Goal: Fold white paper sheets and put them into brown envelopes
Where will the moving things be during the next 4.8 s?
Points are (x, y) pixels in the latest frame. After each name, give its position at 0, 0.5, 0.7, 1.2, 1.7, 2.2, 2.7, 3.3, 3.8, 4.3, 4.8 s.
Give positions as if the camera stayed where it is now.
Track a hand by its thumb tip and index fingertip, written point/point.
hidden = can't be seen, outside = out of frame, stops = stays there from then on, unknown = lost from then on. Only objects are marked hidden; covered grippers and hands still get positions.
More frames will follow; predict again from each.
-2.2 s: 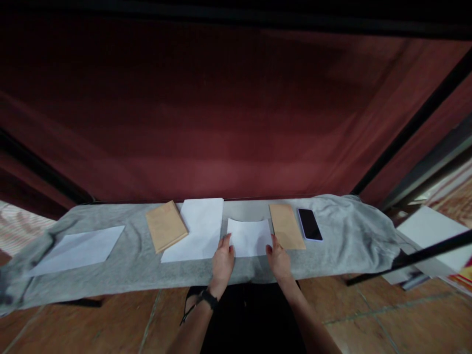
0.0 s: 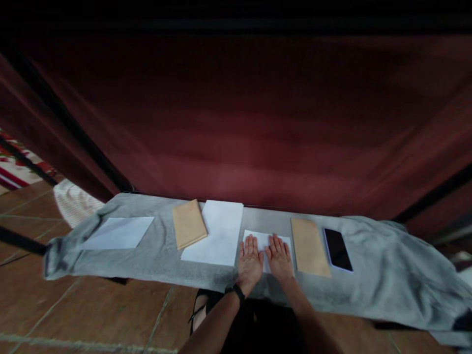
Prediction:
left hand: (260, 254)/(257, 239) (258, 258)/(254, 242) (263, 256)/(260, 242) (271, 247)/(269, 234) (262, 248)/(255, 233) (261, 269)/(261, 253) (264, 280)/(265, 261) (262, 281)/(267, 264) (277, 270)/(276, 253) (287, 254)/(290, 243) (286, 250)/(286, 238)
right hand: (270, 251)/(270, 239) (267, 259)/(267, 246) (271, 268)/(270, 253) (271, 267)/(272, 252) (271, 267)/(271, 252) (272, 268)/(272, 252) (276, 273)/(282, 258) (270, 283)/(275, 266) (280, 285)/(285, 268) stops

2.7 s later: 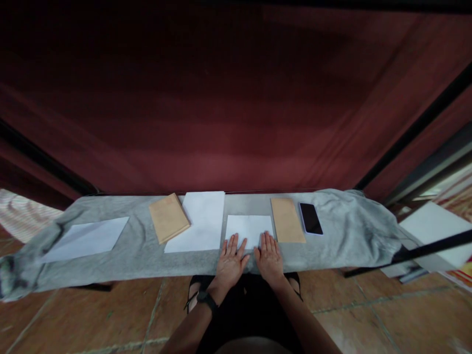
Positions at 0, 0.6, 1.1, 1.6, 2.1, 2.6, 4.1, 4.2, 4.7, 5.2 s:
left hand: (247, 257)/(247, 240) (246, 258)/(249, 242) (259, 246)/(257, 232) (267, 231)/(270, 221) (266, 227)/(265, 217) (246, 234)/(238, 222) (243, 249)/(243, 239) (241, 249)/(245, 240) (246, 259)/(251, 244) (257, 247)/(254, 234)
right hand: (258, 249)/(262, 235) (253, 258)/(257, 243) (261, 258)/(266, 243) (261, 258)/(266, 243) (261, 258)/(265, 243) (261, 259)/(265, 243) (266, 253)/(268, 241) (270, 249)/(270, 238) (253, 258)/(252, 244) (261, 260)/(263, 244)

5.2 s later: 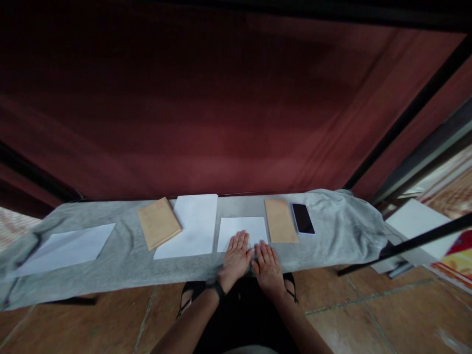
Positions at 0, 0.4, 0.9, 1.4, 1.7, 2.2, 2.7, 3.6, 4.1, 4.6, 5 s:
folded white paper sheet: (243, 234) (243, 234) (243, 234) (243, 233) (243, 231) (254, 216) (245, 239) (257, 236) (244, 236) stops
left hand: (251, 249)/(248, 236) (245, 233)/(239, 221) (235, 249)/(227, 238) (226, 239)/(223, 234) (230, 236)/(228, 236) (244, 240)/(251, 231) (234, 267)/(244, 259) (226, 236)/(241, 240) (224, 238)/(223, 229) (224, 239)/(225, 228) (246, 248)/(243, 234)
right hand: (254, 262)/(256, 246) (253, 262)/(256, 246) (253, 263)/(256, 245) (253, 262)/(256, 246) (254, 261)/(256, 245) (248, 242)/(243, 234) (268, 250)/(260, 252) (262, 227)/(257, 223) (261, 224)/(261, 215) (252, 239)/(250, 228) (251, 244)/(249, 232)

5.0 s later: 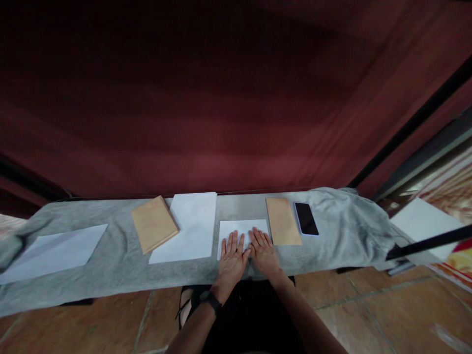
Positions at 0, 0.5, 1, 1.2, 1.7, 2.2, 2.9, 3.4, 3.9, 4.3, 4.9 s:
left hand: (247, 251)/(244, 236) (244, 258)/(247, 242) (245, 255)/(245, 240) (245, 255)/(247, 240) (237, 239)/(236, 226) (243, 244)/(242, 231) (243, 246)/(236, 230) (238, 248)/(232, 234) (245, 267)/(243, 249) (245, 270)/(245, 254) (245, 248)/(244, 233)
right hand: (252, 246)/(250, 233) (256, 259)/(253, 246) (259, 254)/(253, 244) (252, 249)/(248, 239) (247, 235)/(249, 223) (248, 236)/(252, 223) (253, 249)/(255, 234) (257, 268)/(262, 250) (257, 267)/(263, 250) (247, 260)/(245, 246) (251, 264)/(250, 248)

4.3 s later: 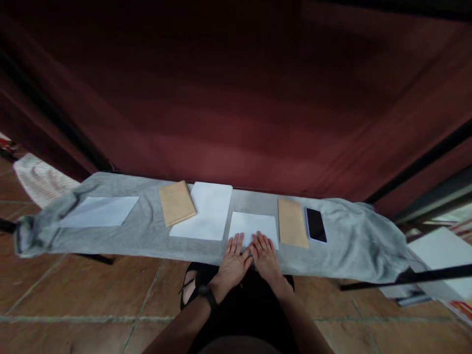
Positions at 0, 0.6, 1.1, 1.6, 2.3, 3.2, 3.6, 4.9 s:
left hand: (250, 258)/(252, 244) (253, 239)/(254, 226) (249, 235)/(249, 224) (246, 235)/(242, 221) (246, 234)/(242, 221) (246, 244)/(243, 229) (257, 240)/(256, 227) (253, 252)/(255, 240)
right hand: (254, 250)/(253, 237) (257, 254)/(258, 240) (259, 244)/(259, 234) (257, 225)/(266, 216) (259, 238)/(269, 226) (260, 254)/(265, 239) (261, 258)/(267, 242) (275, 244)/(275, 238)

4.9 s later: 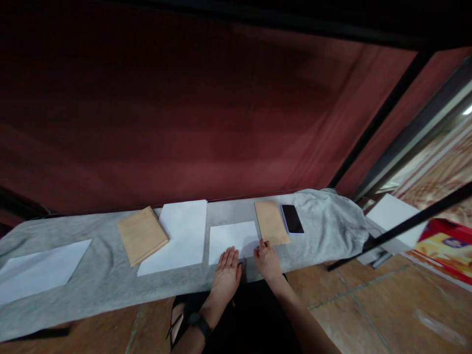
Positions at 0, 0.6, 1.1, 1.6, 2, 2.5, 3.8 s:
left hand: (238, 265)/(238, 252) (239, 263)/(239, 249) (228, 265)/(238, 250) (216, 276)/(234, 258) (219, 270)/(232, 258) (222, 254)/(223, 258) (225, 254)/(225, 254)
right hand: (259, 250)/(258, 244) (255, 248)/(257, 255) unknown

